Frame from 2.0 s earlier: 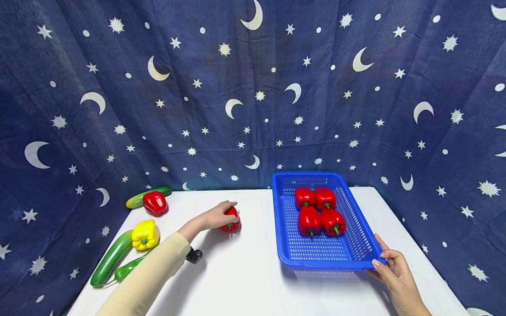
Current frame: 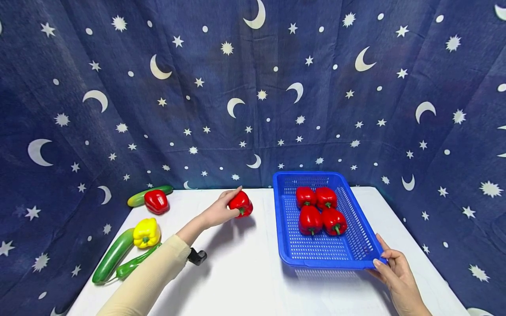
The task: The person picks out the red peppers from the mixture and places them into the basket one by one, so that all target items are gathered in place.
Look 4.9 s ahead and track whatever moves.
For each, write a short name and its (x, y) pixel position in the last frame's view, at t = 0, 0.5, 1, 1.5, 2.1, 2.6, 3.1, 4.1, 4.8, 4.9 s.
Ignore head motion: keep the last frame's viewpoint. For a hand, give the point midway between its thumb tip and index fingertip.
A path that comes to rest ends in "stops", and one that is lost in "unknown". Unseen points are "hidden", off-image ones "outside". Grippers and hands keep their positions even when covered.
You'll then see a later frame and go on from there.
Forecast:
red bell pepper: (240, 205) (251, 201) (263, 203) (277, 205) (298, 211) (322, 221) (344, 232) (349, 246) stops
left hand: (242, 200) (253, 197) (265, 199) (279, 201) (302, 209) (326, 217) (349, 229) (355, 246) stops

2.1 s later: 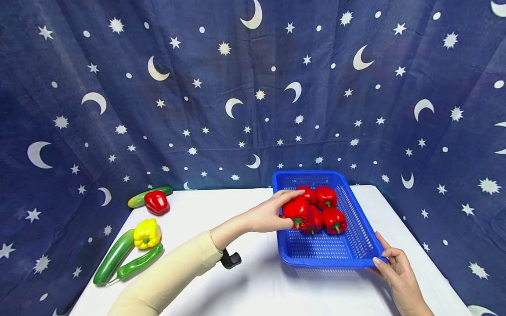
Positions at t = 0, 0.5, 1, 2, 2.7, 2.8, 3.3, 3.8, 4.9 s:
red bell pepper: (296, 211) (321, 220) (343, 231) (348, 245) (347, 246) stops
left hand: (301, 209) (325, 216) (348, 228) (355, 245) (352, 246) (351, 246) (352, 246) (348, 234) (303, 201)

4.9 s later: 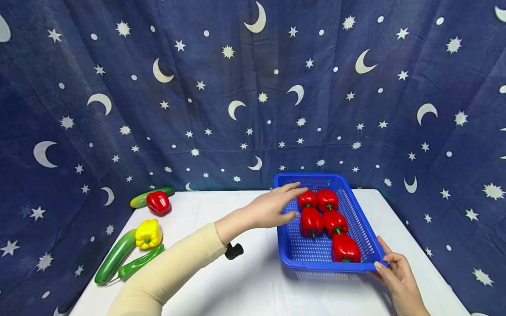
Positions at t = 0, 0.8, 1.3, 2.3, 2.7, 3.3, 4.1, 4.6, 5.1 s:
left hand: (305, 203) (254, 199) (216, 197) (167, 194) (156, 195) (150, 200) (151, 201) stops

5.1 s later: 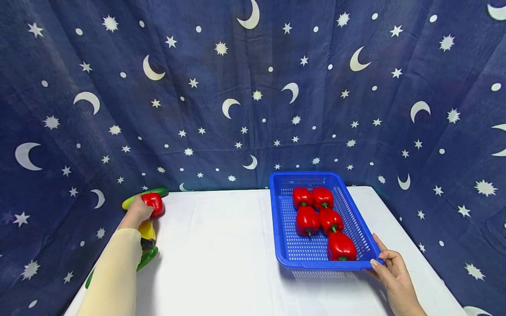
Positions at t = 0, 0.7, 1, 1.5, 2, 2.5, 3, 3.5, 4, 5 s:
red bell pepper: (153, 205) (169, 207) (172, 207) (173, 208) (174, 209) (175, 211) (174, 210) (175, 210) (176, 209) (188, 199)
left hand: (145, 206) (162, 205) (169, 200) (174, 200) (177, 203) (177, 207) (172, 208) (173, 207) (174, 207) (188, 195)

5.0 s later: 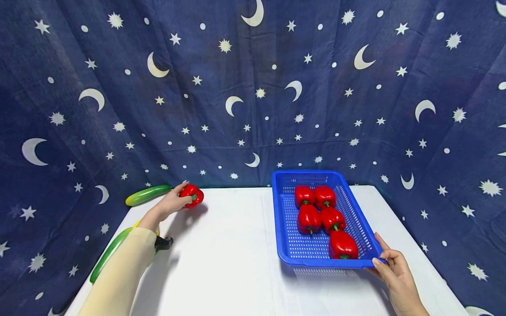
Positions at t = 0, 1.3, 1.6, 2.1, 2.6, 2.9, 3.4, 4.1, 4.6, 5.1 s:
red bell pepper: (191, 197) (226, 190) (233, 191) (243, 193) (251, 197) (256, 200) (266, 206) (282, 213) (298, 220) (309, 224)
left hand: (190, 192) (227, 184) (234, 185) (243, 188) (252, 191) (257, 195) (267, 200) (283, 207) (300, 215) (312, 220)

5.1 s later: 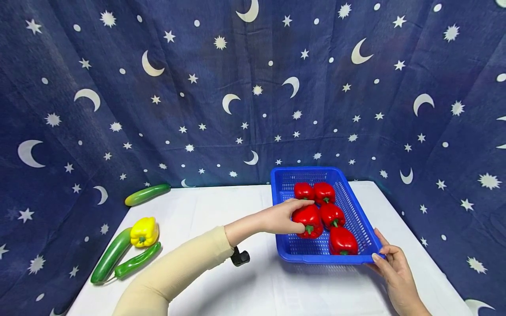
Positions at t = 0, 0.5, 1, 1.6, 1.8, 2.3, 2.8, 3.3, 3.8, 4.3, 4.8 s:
red bell pepper: (308, 221) (311, 229) (317, 239) (320, 239) (321, 240) (319, 240) stops
left hand: (311, 217) (315, 226) (322, 238) (325, 240) (325, 238) (322, 239) (321, 242) (318, 242) (316, 239) (314, 227) (279, 209)

